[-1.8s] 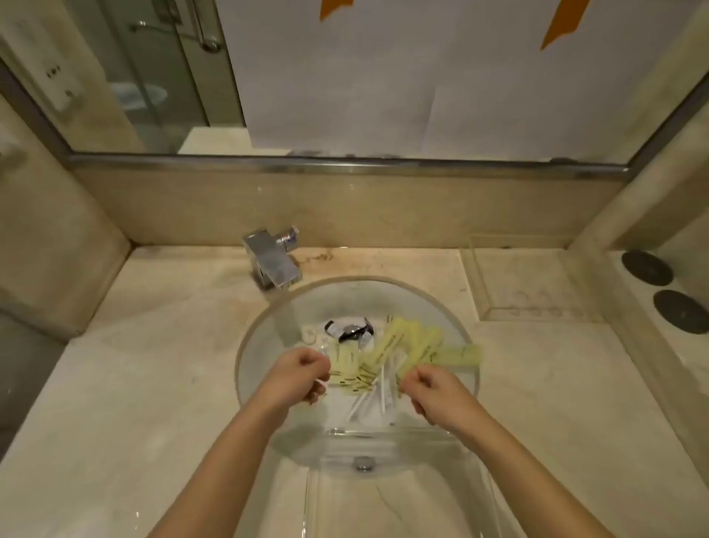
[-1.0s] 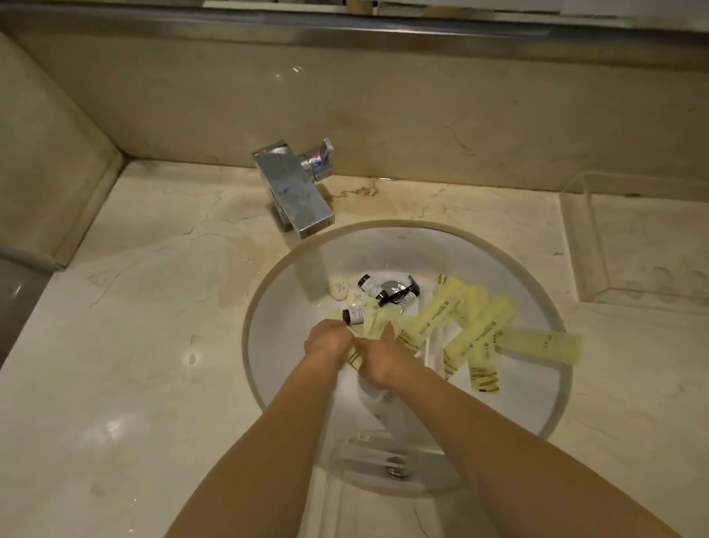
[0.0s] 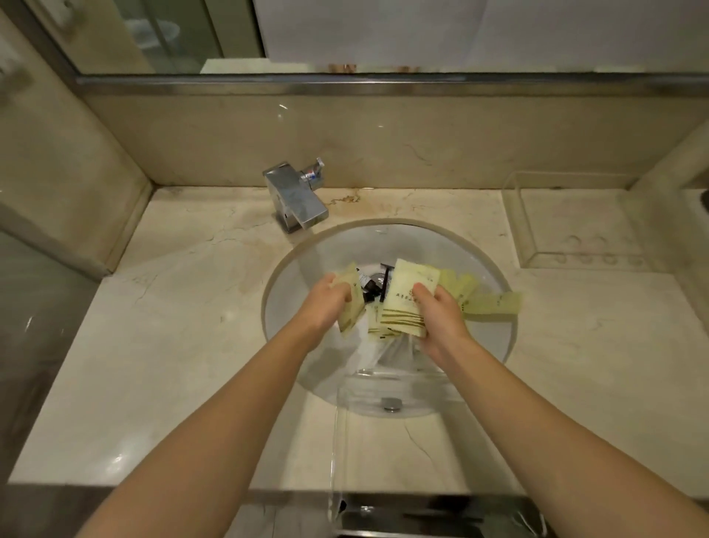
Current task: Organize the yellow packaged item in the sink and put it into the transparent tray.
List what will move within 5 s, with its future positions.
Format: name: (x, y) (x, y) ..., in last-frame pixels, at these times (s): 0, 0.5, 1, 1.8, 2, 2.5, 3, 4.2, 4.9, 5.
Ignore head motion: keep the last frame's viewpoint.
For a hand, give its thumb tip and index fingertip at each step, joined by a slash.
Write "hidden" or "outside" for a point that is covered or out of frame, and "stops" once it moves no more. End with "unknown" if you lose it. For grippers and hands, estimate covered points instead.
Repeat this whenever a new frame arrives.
square yellow packet: (350, 297) (377, 333) (387, 439) (383, 477) stops
square yellow packet: (409, 296) (444, 355) (459, 443) (461, 483) stops
square yellow packet: (381, 322) (381, 322) (381, 322) (381, 322) (381, 322) (381, 322) (381, 322) (396, 314) (384, 317) (383, 315)
square yellow packet: (441, 284) (441, 284) (441, 284) (441, 284) (441, 284) (441, 284) (441, 284) (431, 279) (427, 274) (417, 270)
long yellow packet: (414, 296) (414, 296) (414, 296) (414, 296) (414, 296) (414, 296) (414, 296) (447, 284) (441, 300) (441, 300)
left hand: (350, 297)/(353, 290) (378, 330)/(407, 340) (394, 425)/(406, 426) (391, 468)/(404, 449) (398, 472)/(408, 444) (386, 360)/(388, 362) (360, 321)/(358, 321) (386, 317)/(392, 312) (379, 310)/(382, 310) (375, 312)/(382, 309)
right hand: (412, 291)/(407, 288) (448, 350)/(451, 333) (471, 435)/(458, 409) (454, 493)/(471, 445) (447, 491)/(467, 450) (457, 485)/(476, 441) (432, 359)/(445, 367) (432, 306)/(429, 303) (415, 307)/(412, 275) (410, 300)/(405, 268)

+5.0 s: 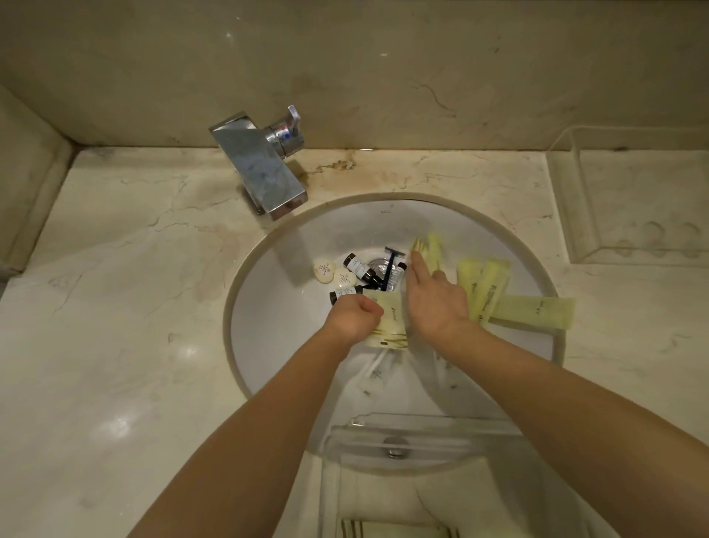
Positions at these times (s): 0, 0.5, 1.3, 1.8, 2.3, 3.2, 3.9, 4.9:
square yellow packet: (385, 319) (386, 309) (406, 339) (434, 381) (406, 437) outside outside outside
square yellow packet: (429, 258) (441, 275) (439, 369) (470, 403) (512, 472) outside outside outside
left hand: (375, 317)/(384, 313) (372, 312)/(371, 293) (410, 378)/(434, 350) (420, 423)/(421, 412) (400, 465)/(411, 438) outside/(399, 529) outside outside
right hand: (420, 299)/(414, 257) (472, 255)/(485, 243) (442, 336)/(425, 342) (435, 406)/(463, 405) (500, 468)/(484, 460) outside outside/(487, 533) outside/(504, 530)

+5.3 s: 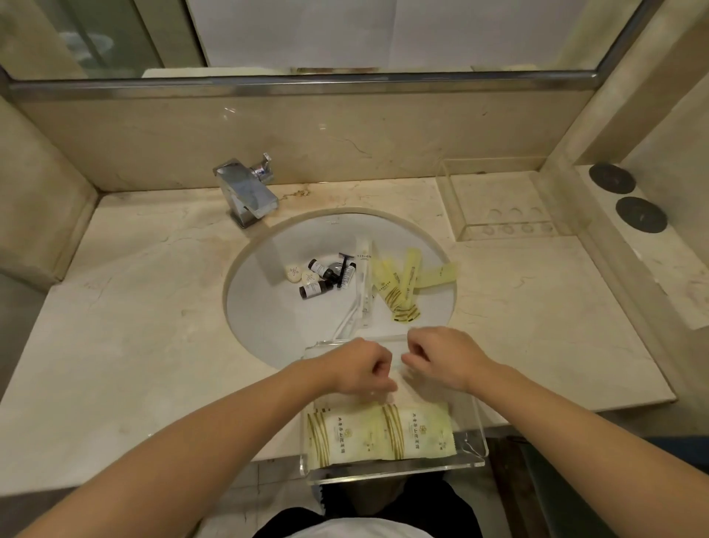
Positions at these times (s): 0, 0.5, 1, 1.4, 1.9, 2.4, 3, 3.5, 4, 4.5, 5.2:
long yellow packet: (389, 288) (389, 288) (389, 288) (382, 280) (380, 279) (372, 281) (368, 339) (369, 390) (374, 397) stops
long yellow packet: (409, 281) (409, 281) (409, 281) (391, 276) (380, 275) (389, 280) (460, 289) (442, 317) (416, 344) (378, 367) (376, 370)
left hand: (396, 385)/(381, 380) (364, 288)/(363, 292) (386, 292)/(384, 287) (387, 286)/(378, 285) (387, 282)/(378, 271) (373, 279)/(368, 265) (347, 341)/(357, 334) (356, 387)/(365, 376) (347, 361)/(356, 355) (336, 359)/(337, 324) (336, 366)/(328, 324)
right hand: (400, 353)/(416, 356) (403, 302)/(406, 298) (399, 293)/(398, 289) (390, 295)/(382, 296) (384, 271)/(386, 271) (378, 273)/(374, 265) (459, 262)/(457, 264) (450, 302)/(469, 267) (435, 323)/(435, 305) (397, 358)/(413, 350) (395, 355)/(420, 345)

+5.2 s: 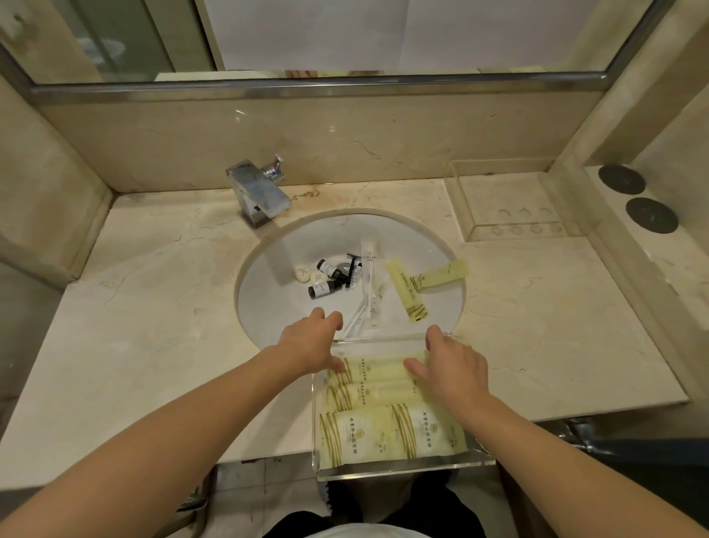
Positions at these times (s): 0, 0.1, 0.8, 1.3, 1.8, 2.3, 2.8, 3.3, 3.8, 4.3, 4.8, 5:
long yellow packet: (407, 289) (407, 289) (407, 289) (410, 286) (405, 289) (394, 279) (366, 325) (382, 358) stops
long yellow packet: (440, 275) (440, 275) (440, 275) (441, 272) (454, 275) (451, 257) (423, 259) (424, 368) (392, 379) (388, 384) (384, 387) (382, 387)
left hand: (347, 365)/(338, 323) (346, 367)/(338, 323) (400, 298)/(398, 297) (411, 301)/(423, 290) (402, 299)/(402, 297) (378, 294)/(383, 290) (338, 330)/(347, 322) (358, 356)/(362, 347) (357, 351)/(368, 344) (350, 356)/(351, 338) (346, 384)/(338, 339) (347, 382)/(337, 340)
right hand: (406, 354)/(430, 344) (402, 354)/(425, 346) (433, 294)/(429, 289) (450, 285)/(448, 283) (475, 295)/(463, 283) (470, 260)/(463, 251) (457, 268)/(454, 261) (454, 354)/(448, 349) (419, 381)/(421, 366) (407, 367)/(440, 346) (404, 368)/(437, 362) (403, 374)/(432, 361)

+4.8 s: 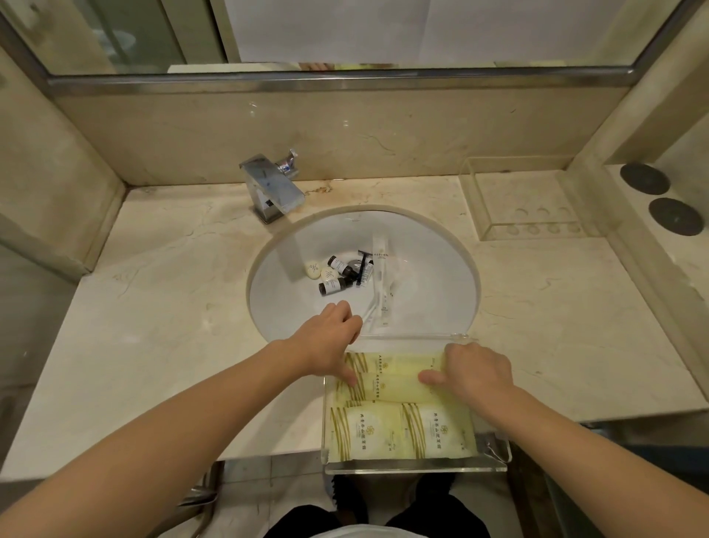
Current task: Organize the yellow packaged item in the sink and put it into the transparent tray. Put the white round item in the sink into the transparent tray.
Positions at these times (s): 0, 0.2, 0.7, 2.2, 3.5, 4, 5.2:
white round soap: (314, 270) (314, 270) (314, 270) (314, 270) (326, 280) (376, 275) (437, 358)
white round soap: (328, 274) (328, 274) (328, 274) (328, 274) (347, 282) (409, 269) (462, 363)
left hand: (359, 383)/(351, 338) (360, 381)/(350, 339) (361, 382)/(349, 341) (320, 287)/(309, 277) (331, 289)/(331, 276) (378, 280)/(380, 269) (440, 360)/(438, 338)
right hand: (417, 368)/(451, 363) (417, 374)/(446, 362) (421, 357)/(438, 366) (356, 290)/(354, 286) (338, 281)/(341, 278) (399, 271)/(399, 269) (462, 355)/(454, 336)

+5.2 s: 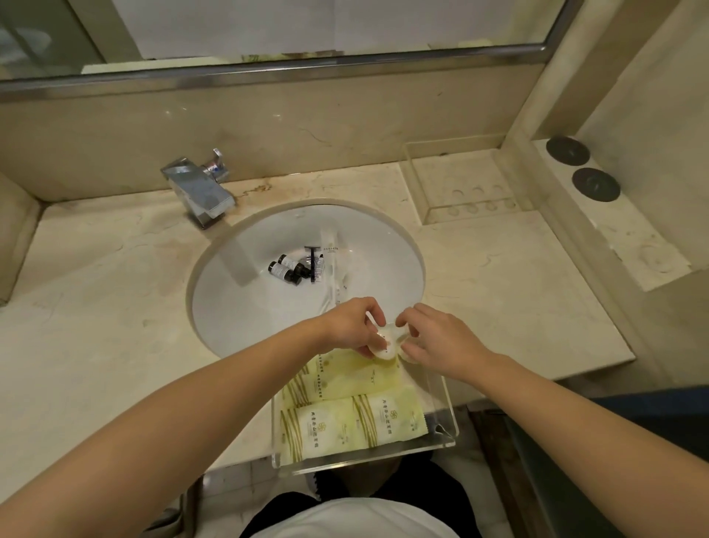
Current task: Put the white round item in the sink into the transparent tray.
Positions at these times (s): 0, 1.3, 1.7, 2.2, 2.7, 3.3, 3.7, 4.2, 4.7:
white round soap: (383, 346) (414, 382) (416, 384) stops
left hand: (384, 347)/(382, 326) (321, 301)/(315, 300) (306, 307)/(303, 307) (304, 310)/(301, 311) (307, 313)/(304, 314) (292, 318)/(290, 318) (297, 321)/(295, 322) (292, 324)/(289, 326) (286, 310)/(280, 313)
right hand: (406, 340)/(398, 322) (411, 366)/(422, 361) (411, 370)/(422, 355) (408, 385)/(422, 363) (421, 403)/(426, 373) (404, 366)/(410, 353) (407, 390)/(406, 362) (404, 343)/(407, 327) (362, 307)/(363, 299)

